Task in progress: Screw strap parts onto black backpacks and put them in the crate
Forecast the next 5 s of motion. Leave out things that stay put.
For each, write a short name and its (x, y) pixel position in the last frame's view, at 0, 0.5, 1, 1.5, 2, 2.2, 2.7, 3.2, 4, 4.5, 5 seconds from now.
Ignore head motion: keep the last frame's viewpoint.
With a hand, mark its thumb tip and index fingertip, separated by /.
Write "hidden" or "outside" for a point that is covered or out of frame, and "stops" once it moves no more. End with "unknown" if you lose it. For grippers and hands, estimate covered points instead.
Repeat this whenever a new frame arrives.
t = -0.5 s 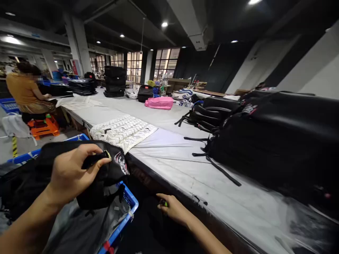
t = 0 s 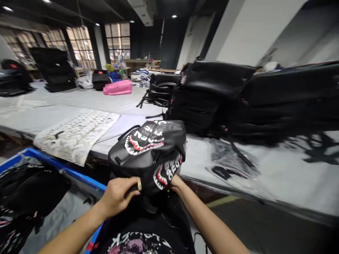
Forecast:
black shark-print backpack: (149, 159) (163, 136) (165, 159) (169, 160) (173, 151) (172, 149) (170, 149) (172, 151) (170, 164) (161, 159) (163, 153)
green marker pen: (159, 169) (207, 144) (159, 168) (185, 172) (172, 158) (174, 156) (178, 157) (174, 162) (188, 180) (181, 178) (186, 175)
left hand: (138, 195)/(145, 184) (136, 141)/(135, 138) (161, 205)/(166, 207) (159, 160)/(158, 151) (161, 149)/(158, 152) (163, 150)/(161, 153) (163, 151)/(163, 154) (160, 150)/(156, 154) (188, 159)/(188, 155) (185, 157)/(180, 154) (177, 152)/(175, 148)

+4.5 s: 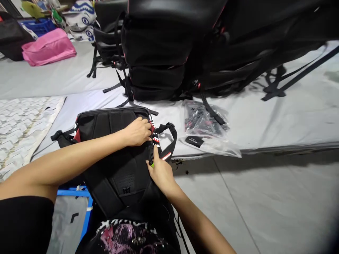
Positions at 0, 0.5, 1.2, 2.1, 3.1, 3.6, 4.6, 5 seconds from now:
black shark-print backpack: (118, 161) (116, 155) (113, 151) (113, 153) (121, 160) (116, 171) (141, 177) (138, 180)
green marker pen: (152, 164) (156, 162) (162, 148) (156, 151) (158, 148) (158, 158) (128, 156) (136, 166)
left hand: (152, 140)/(146, 137) (142, 137)/(139, 132) (144, 153)/(140, 147) (143, 153)/(140, 145) (144, 152)/(140, 144) (135, 148)/(133, 140) (118, 144)/(116, 125) (127, 156)/(130, 126)
right hand: (149, 161)/(155, 145) (146, 157)/(148, 149) (153, 144)/(155, 147) (148, 148)/(149, 149) (148, 145)/(149, 146) (149, 154)/(149, 143) (124, 159)/(118, 152) (132, 169)/(126, 159)

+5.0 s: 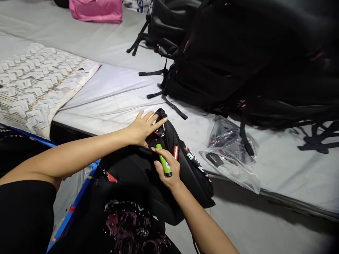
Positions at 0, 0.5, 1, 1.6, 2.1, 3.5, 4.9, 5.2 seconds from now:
black shark-print backpack: (155, 173) (153, 169) (151, 168) (152, 166) (153, 164) (150, 164) (154, 165) (159, 167)
green marker pen: (164, 161) (166, 152) (166, 151) (165, 148) (168, 149) (161, 149) (158, 149) (150, 147)
left hand: (149, 146)/(166, 118) (152, 138)/(168, 122) (152, 141)/(168, 119) (153, 139)/(168, 119) (155, 142)/(173, 119) (153, 134)/(167, 120) (144, 140)/(160, 116) (139, 143)/(154, 113)
right hand: (157, 161)/(155, 150) (158, 153)/(156, 146) (162, 150)/(158, 147) (163, 150)/(157, 145) (165, 151)/(159, 146) (157, 148)/(154, 144) (154, 148)/(151, 143) (146, 146)/(143, 141)

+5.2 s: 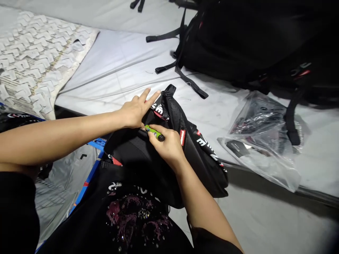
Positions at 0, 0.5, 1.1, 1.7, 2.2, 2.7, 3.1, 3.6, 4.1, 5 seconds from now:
black shark-print backpack: (164, 155) (166, 156) (164, 157) (161, 153) (160, 152) (159, 150) (158, 149) (159, 151) (157, 152) (154, 157)
green marker pen: (154, 133) (153, 138) (155, 134) (151, 133) (153, 133) (151, 131) (144, 130) (152, 133) (150, 131) (266, 166)
left hand: (142, 128)/(160, 91) (139, 124)/(158, 97) (137, 121)/(157, 97) (136, 120)/(158, 100) (137, 119)/(158, 100) (136, 119)/(159, 97) (137, 120)/(158, 98) (136, 119)/(157, 99) (135, 118)/(156, 99) (137, 119)/(152, 98)
right hand: (149, 132)/(146, 126) (148, 138)/(144, 132) (150, 134)/(146, 127) (146, 133)/(142, 126) (148, 133)/(145, 127) (147, 132)/(141, 128) (146, 131)/(140, 127) (148, 132)/(143, 127) (146, 131)/(142, 125) (258, 158)/(257, 154)

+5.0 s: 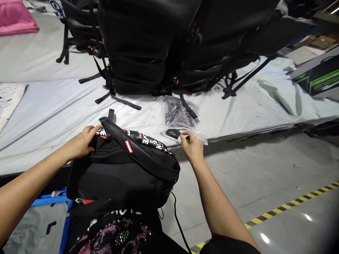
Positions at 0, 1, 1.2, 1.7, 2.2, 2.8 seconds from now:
black shark-print backpack: (123, 173) (123, 171) (123, 175) (113, 192) (117, 178) (117, 176)
green marker pen: (187, 139) (197, 156) (193, 144) (144, 160) hidden hidden
small black and pink card: (173, 133) (183, 136) (176, 136) (115, 160) (107, 140) hidden
left hand: (93, 147)/(100, 125) (92, 147)/(99, 126) (100, 141)/(99, 125) (115, 166)/(109, 165) (90, 161)/(69, 146) (95, 161)/(80, 149)
right hand: (181, 136)/(181, 134) (182, 137)/(188, 140) (181, 141)/(179, 139) (129, 157)/(121, 147) (114, 141)/(111, 144) (105, 151)/(106, 154)

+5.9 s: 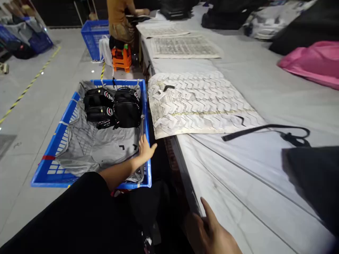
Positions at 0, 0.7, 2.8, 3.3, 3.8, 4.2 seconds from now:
green marker pen: hidden (197, 231) (183, 214) (190, 223) (197, 232) (203, 240)
blue plastic crate with grey liner: (98, 134) (89, 132) hidden (55, 140) (64, 155) (71, 151)
left hand: (156, 144)/(146, 134) (152, 165)/(149, 160) unknown
right hand: (198, 214)/(201, 199) (187, 221)/(190, 206) (171, 201)/(178, 193) unknown

